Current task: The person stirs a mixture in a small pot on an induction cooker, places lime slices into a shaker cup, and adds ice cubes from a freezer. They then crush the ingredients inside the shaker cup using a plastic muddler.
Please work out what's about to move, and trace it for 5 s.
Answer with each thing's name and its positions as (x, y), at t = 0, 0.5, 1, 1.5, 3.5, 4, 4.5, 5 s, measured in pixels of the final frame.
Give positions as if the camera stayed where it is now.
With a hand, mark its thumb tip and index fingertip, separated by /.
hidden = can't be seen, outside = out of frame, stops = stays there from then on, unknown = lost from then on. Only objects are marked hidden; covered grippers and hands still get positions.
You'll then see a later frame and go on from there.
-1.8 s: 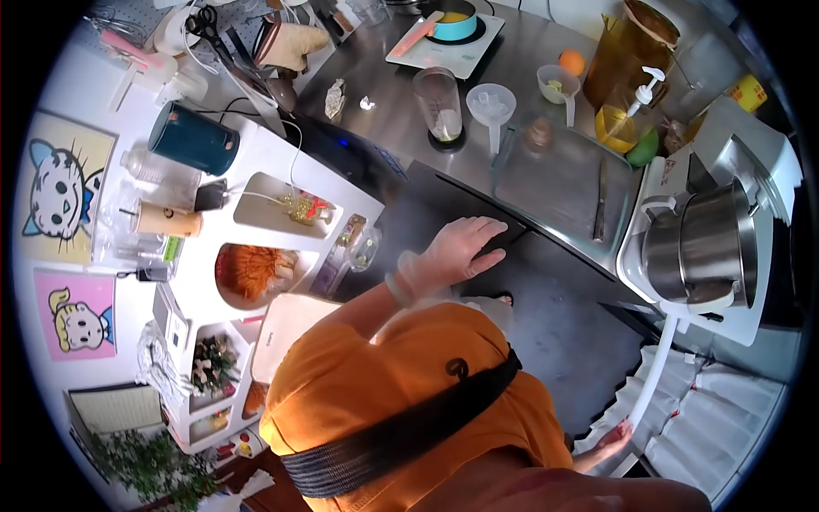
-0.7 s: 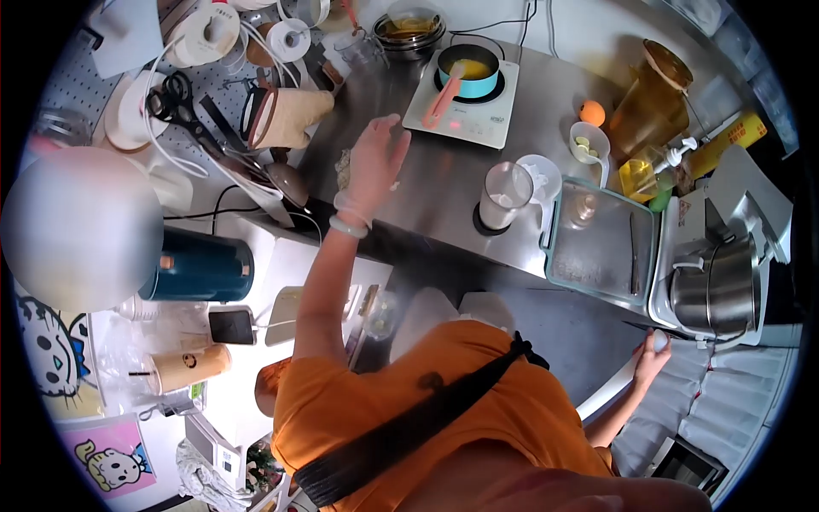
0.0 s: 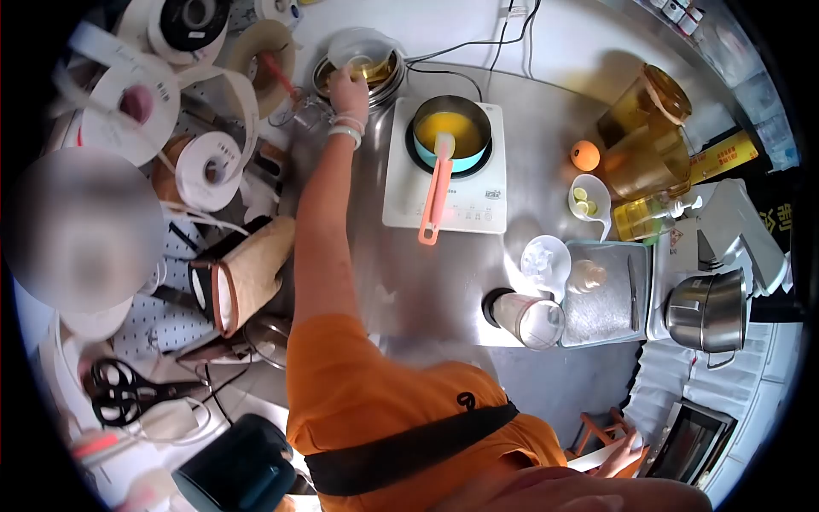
white plastic muddler: (596, 457) (582, 478) (593, 463) (629, 445) hidden (452, 362) (453, 351) (456, 350)
large translucent measuring cup: (361, 54) (360, 58) (348, 24) (368, 250) (406, 322) stops
dark teal electric kettle: (237, 467) (237, 467) (237, 467) (237, 467) hidden (404, 445) (400, 432) (393, 439)
left hand: (358, 73)/(351, 71) (360, 68)/(343, 73) (349, 46)/(332, 37) (369, 305)/(348, 287) unknown
right hand: (634, 429)/(631, 430) (631, 449)/(624, 455) (641, 435)/(641, 437) (670, 425)/(665, 423) unknown

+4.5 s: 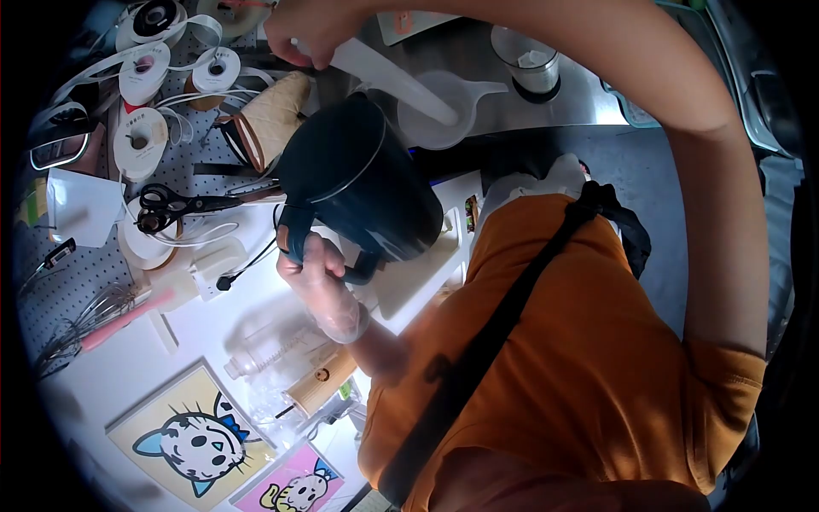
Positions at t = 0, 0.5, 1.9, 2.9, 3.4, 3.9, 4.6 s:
white plastic muddler: (388, 77) (399, 79) (309, 137) (305, 146) hidden (763, 96) (762, 113)
dark teal electric kettle: (358, 182) (342, 178) (270, 309) (283, 310) stops
left hand: (310, 233)/(320, 248) (302, 254)/(322, 270) (269, 350)/(274, 346) (274, 349)/(276, 351) (284, 307)/(273, 329) (656, 55)/(634, 11) (633, 37)/(632, 28)
right hand: (319, 52)/(303, 62) (311, 52)/(308, 34) (278, 103)/(254, 99) outside unknown

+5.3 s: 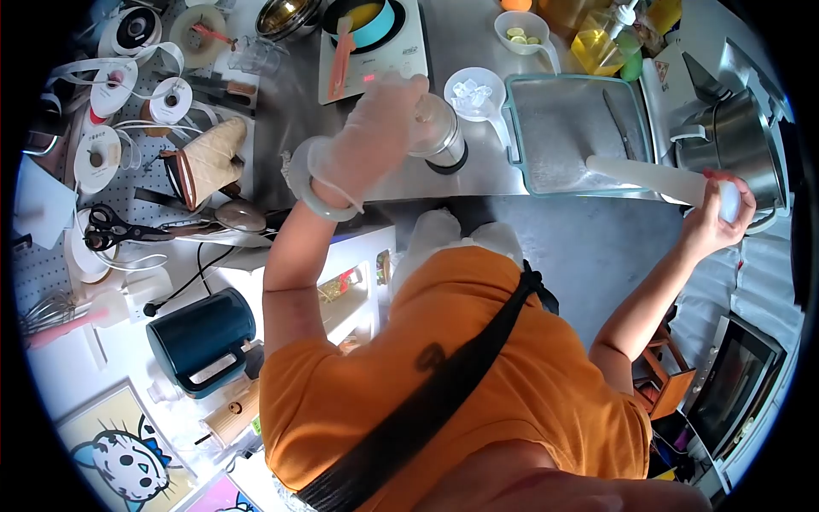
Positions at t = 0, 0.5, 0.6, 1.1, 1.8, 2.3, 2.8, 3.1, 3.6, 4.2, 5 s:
white plastic muddler: (662, 179) (660, 185) (660, 186) (657, 183) (676, 119) (460, 54) (391, 64) (369, 52) (378, 88) (354, 87) (356, 66)
clear shaker strainer lid: (422, 118) (434, 121) (436, 120) (434, 121) (455, 116) (433, 118) (444, 124) (445, 122) (445, 121) (438, 126) (438, 126)
pink-handled silicone spatula: (342, 51) (342, 51) (342, 51) (342, 51) (342, 51) (342, 51) (342, 51) (342, 51) (342, 51) (341, 44) (354, 13)
left hand: (430, 120)/(425, 92) (437, 125)/(426, 100) (438, 126)/(425, 103) (435, 119)/(419, 95) (405, 138)/(398, 123) (426, 151)/(403, 87) (451, 134)/(425, 96) (450, 135)/(422, 96) (447, 135)/(419, 95) (349, 71)/(339, 57) (346, 9)/(342, 14)
right hand: (714, 177)/(731, 179) (715, 188)/(730, 188) (720, 192)/(734, 192) (722, 192)/(733, 192) unknown

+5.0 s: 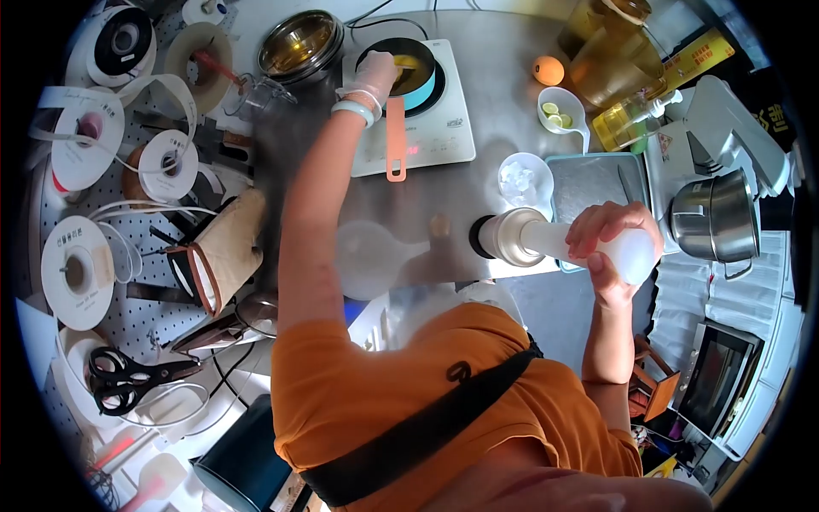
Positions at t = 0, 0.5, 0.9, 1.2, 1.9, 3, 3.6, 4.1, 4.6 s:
white plastic muddler: (569, 242) (569, 235) (569, 232) (572, 231) (578, 230) (588, 228) (593, 228) (600, 223) (597, 240)
pink-handled silicone spatula: (397, 69) (395, 74) (388, 79) (379, 76) (385, 77) (371, 82) (378, 76) (382, 61) (362, 91)
left hand: (394, 66)/(386, 69) (382, 66)/(378, 67) (375, 67)/(370, 69) (373, 59)/(368, 60) (378, 59)/(373, 62) (362, 71)/(355, 72) (373, 64)/(364, 65) (374, 60)/(368, 65) (341, 79)/(333, 80)
right hand: (588, 251)/(603, 236) (590, 244)/(604, 228) (595, 242)/(608, 225) (597, 242)/(612, 227) (600, 238)/(618, 223) (613, 231)/(626, 216) (614, 227)/(627, 212) (624, 216)/(634, 200) (615, 234)/(627, 216)

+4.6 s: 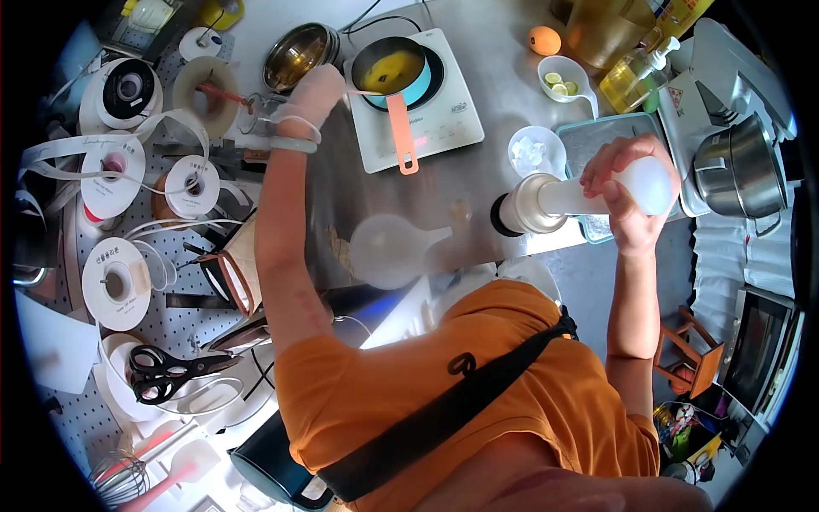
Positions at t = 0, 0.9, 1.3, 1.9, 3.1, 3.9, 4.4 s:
white plastic muddler: (584, 195) (589, 212) (600, 224) (608, 237) (617, 248) (596, 387) (571, 263)
pink-handled silicone spatula: (361, 92) (371, 99) (369, 89) (402, 121) (409, 145) stops
left hand: (339, 84)/(332, 87) (348, 110)/(349, 107) (353, 117)/(352, 108) (410, 157)/(399, 137) (559, 226)/(527, 179) (557, 231)/(527, 188) (556, 230)/(529, 189)
right hand: (601, 185)/(614, 165) (597, 202)/(609, 184) (604, 208)/(614, 188) (607, 226)/(618, 204) (603, 202)/(599, 193) (678, 399)/(662, 374) (570, 203)/(581, 190)

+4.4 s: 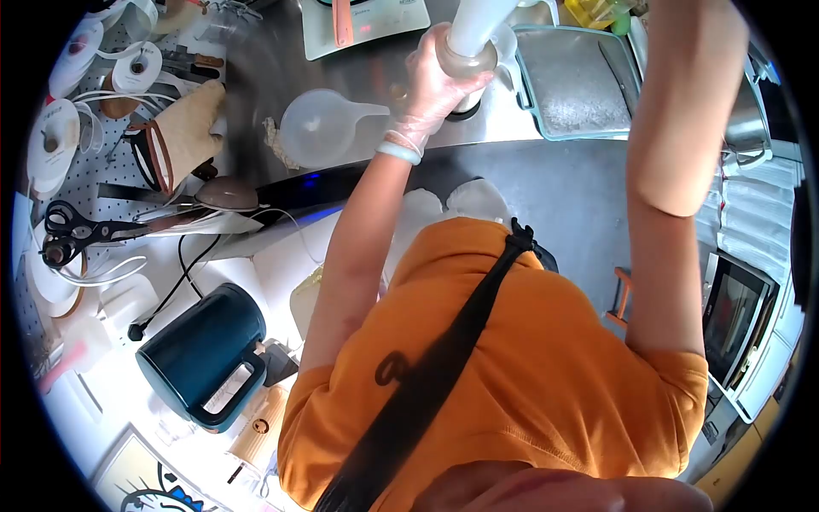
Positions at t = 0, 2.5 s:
white plastic muddler: (479, 19) (483, 0)

